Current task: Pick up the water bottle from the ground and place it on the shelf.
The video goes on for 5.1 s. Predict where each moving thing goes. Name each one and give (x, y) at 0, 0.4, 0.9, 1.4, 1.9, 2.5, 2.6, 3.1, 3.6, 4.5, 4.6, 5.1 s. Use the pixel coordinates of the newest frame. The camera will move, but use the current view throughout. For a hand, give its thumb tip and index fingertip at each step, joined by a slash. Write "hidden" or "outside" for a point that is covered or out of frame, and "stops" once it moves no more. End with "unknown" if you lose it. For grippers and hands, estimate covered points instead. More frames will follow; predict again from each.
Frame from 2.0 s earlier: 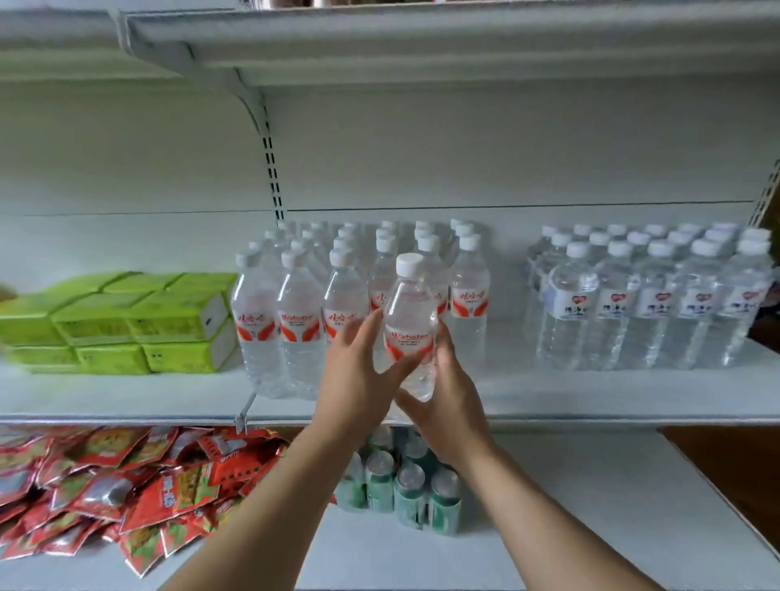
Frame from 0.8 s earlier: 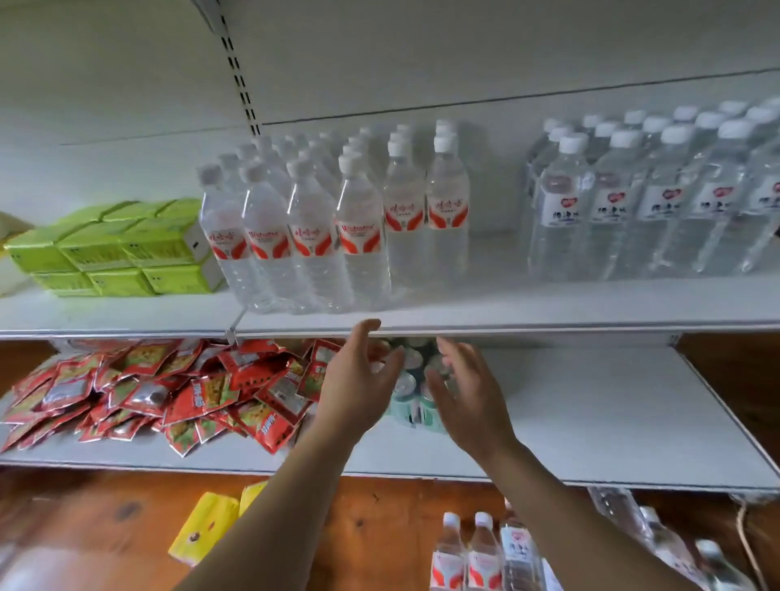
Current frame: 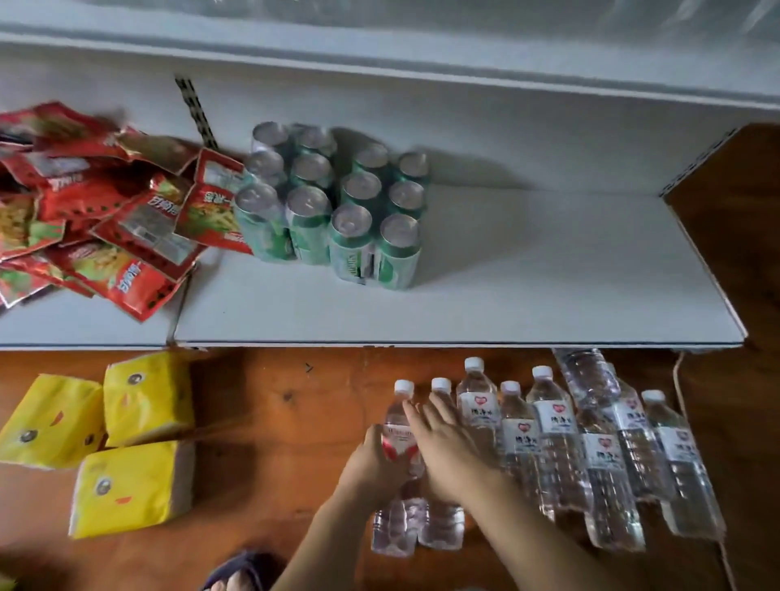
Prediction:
water bottle with red and white label: (397, 469) (384, 465) (391, 408) (412, 285) outside outside outside outside stops
water bottle with red and white label: (441, 469) (441, 469) (441, 469) (441, 469) (441, 469) (441, 469) (441, 469) (441, 469) (441, 469) (441, 469) (454, 456) (437, 458)
left hand: (414, 447)/(388, 432) (409, 436)/(389, 457) (439, 393)/(385, 353) (524, 291)/(424, 183) unknown
right hand: (436, 455)/(410, 385) (413, 449)/(401, 384) (380, 434)/(421, 340) (391, 373)/(486, 212) unknown

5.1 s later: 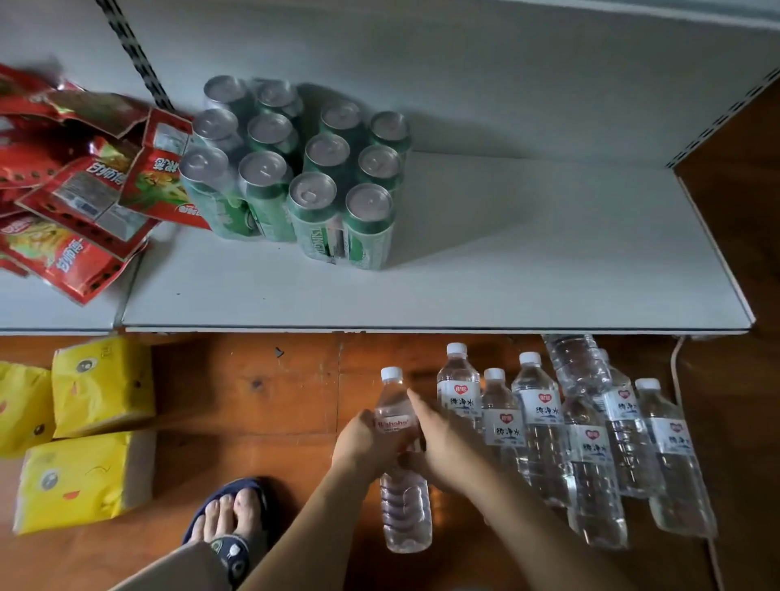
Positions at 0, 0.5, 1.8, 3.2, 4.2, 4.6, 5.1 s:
water bottle with red and white label: (400, 459) outside outside outside stops
water bottle with heart logo: (575, 359) (575, 359) (575, 359) (575, 359) (568, 363) (618, 427) (722, 377)
left hand: (414, 427)/(389, 430) (429, 407)/(392, 378) unknown
right hand: (401, 443)/(408, 376) (406, 426)/(422, 351) unknown

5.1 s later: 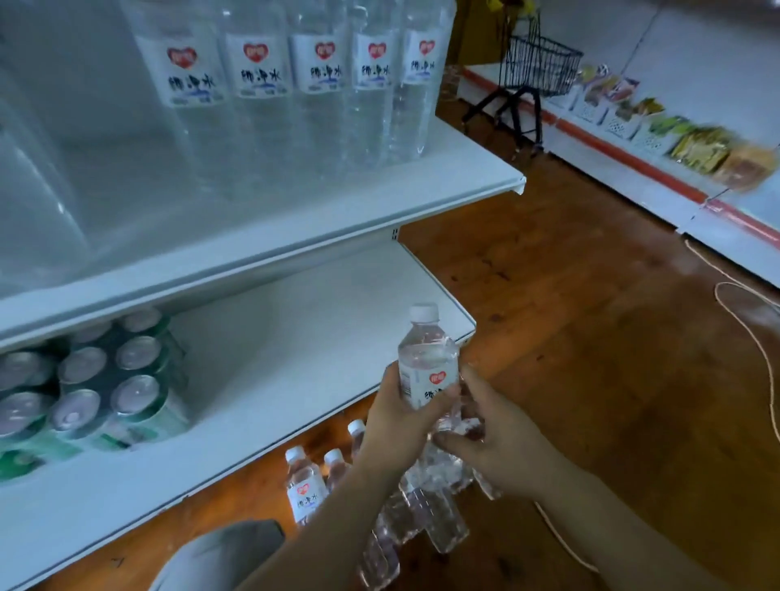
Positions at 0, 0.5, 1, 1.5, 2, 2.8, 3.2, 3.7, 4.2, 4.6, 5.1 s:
water bottle with heart logo: (430, 388) (402, 235) (230, 81) (206, 103) stops
water bottle with heart logo: (308, 502) (308, 502) (308, 502) (308, 502) (308, 502) (308, 502) (302, 535) (299, 523) (313, 457) (351, 330) (339, 109)
left hand: (458, 387)/(430, 362) (439, 234)/(388, 186) (257, 103)/(191, 26) (217, 123)/(172, 83) (207, 212)/(166, 189) (295, 527)/(291, 514) (299, 538)/(302, 538) (310, 526)/(282, 515) (339, 459)/(288, 440) (392, 352)/(314, 319) (290, 126)/(215, 103)
right hand: (428, 429)/(437, 357) (382, 309)/(423, 169) (233, 173)/outside (236, 198)/(248, 107) (280, 259)/(288, 207) (311, 521)/(310, 493) (317, 548)/(311, 507) (299, 550)/(309, 479) (319, 502)/(328, 409) (335, 411)/(375, 284) (308, 199)/(365, 77)

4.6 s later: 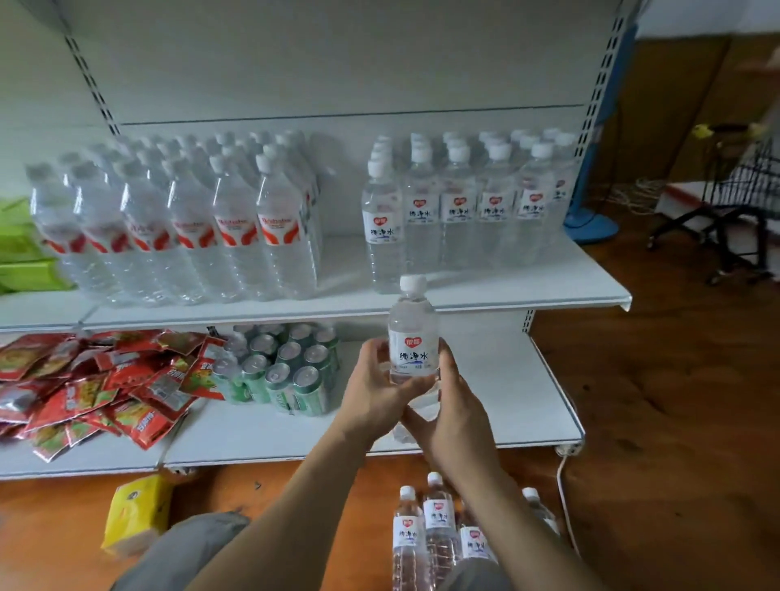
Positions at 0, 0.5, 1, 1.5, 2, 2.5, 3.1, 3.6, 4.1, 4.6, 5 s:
water bottle with heart logo: (413, 357) (435, 234) (428, 223) stops
water bottle with heart logo: (408, 543) (408, 543) (408, 543) (408, 543) (408, 543) (400, 542) (389, 518) (413, 434) (450, 334) (484, 234) (465, 222)
left hand: (436, 381)/(400, 348) (407, 245)/(383, 230) (385, 230)/(377, 220) (387, 264)/(358, 254) (390, 445)/(386, 443) (394, 535)/(399, 535) (398, 515)/(386, 502) (431, 440)/(414, 408) (459, 327)/(450, 305) (423, 227)/(379, 196) (393, 227)/(366, 198)
right hand: (391, 402)/(440, 337) (413, 280)/(459, 223) (408, 256)/(453, 210) (428, 279)/(454, 244) (415, 451)/(427, 428) (410, 547)/(419, 524) (371, 545)/(405, 496) (408, 470)/(434, 418) (429, 362)/(476, 307) (459, 267)/(511, 217) (447, 250)/(490, 214)

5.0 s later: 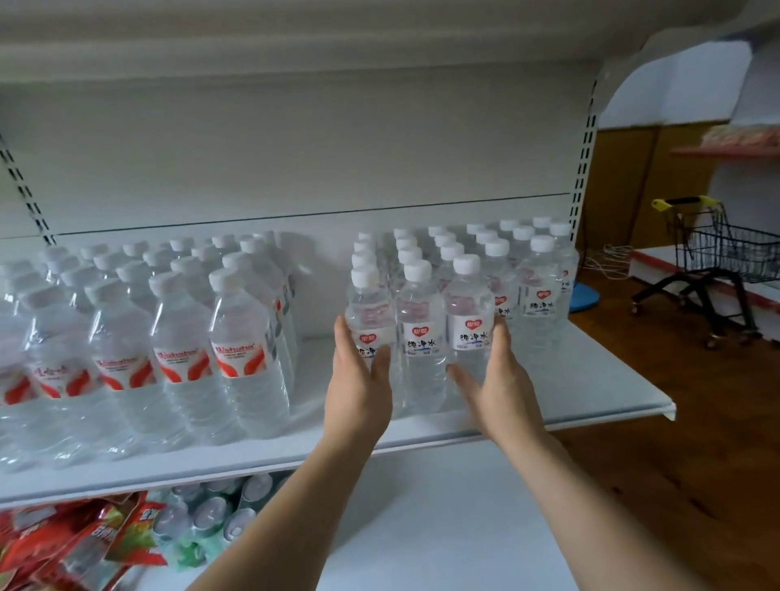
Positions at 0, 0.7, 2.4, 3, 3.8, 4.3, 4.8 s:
water bottle with heart logo: outside outside outside (535, 520) (502, 330) (492, 325) (492, 325)
left hand: (383, 345)/(348, 310) (409, 404)/(379, 391) outside (565, 510)/(548, 480) (520, 384)/(480, 357) (505, 396)/(476, 364) (501, 427)/(493, 425)
right hand: (449, 364)/(495, 317) (485, 422)/(503, 383) outside outside/(570, 496) (524, 377)/(549, 318) (514, 372)/(527, 332) (542, 429)/(548, 403)

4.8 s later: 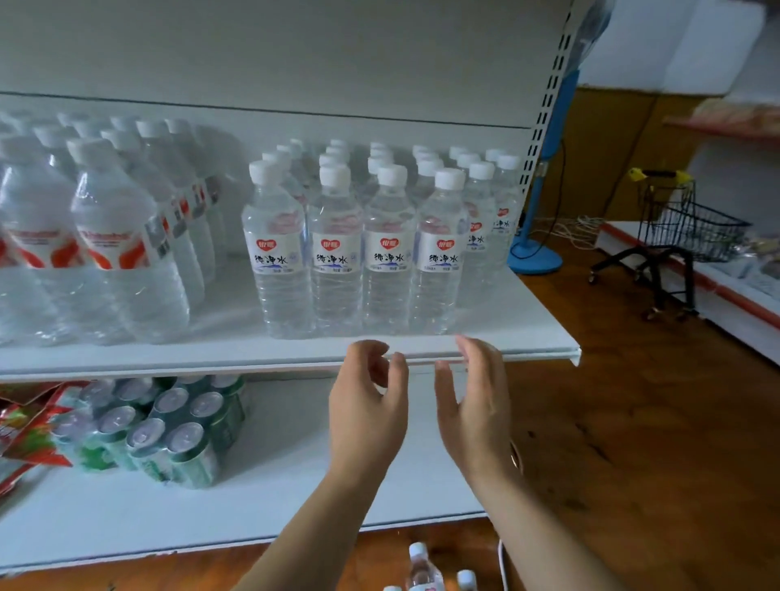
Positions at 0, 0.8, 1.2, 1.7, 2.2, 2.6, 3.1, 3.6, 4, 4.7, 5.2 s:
water bottle with heart logo: hidden outside outside (432, 499) (488, 308) (474, 267) stops
water bottle with heart logo: (422, 573) (422, 573) (422, 573) (422, 573) (422, 573) (422, 573) (422, 573) (422, 573) outside outside (440, 529)
left hand: (396, 349)/(390, 348) outside outside (459, 485)/(430, 457) (541, 300)/(497, 268) (491, 295)/(461, 258) (479, 316)/(455, 277) (449, 463)/(443, 461) (416, 589)/(415, 578) outside (466, 514)/(432, 479)
right hand: (441, 358)/(456, 335) outside outside (435, 531)/(459, 444) (498, 356)/(533, 274) (475, 292)/(515, 234) (471, 300)/(497, 259) (455, 486)/(461, 455) outside/(441, 550) outside/(412, 587) (422, 555)/(451, 474)

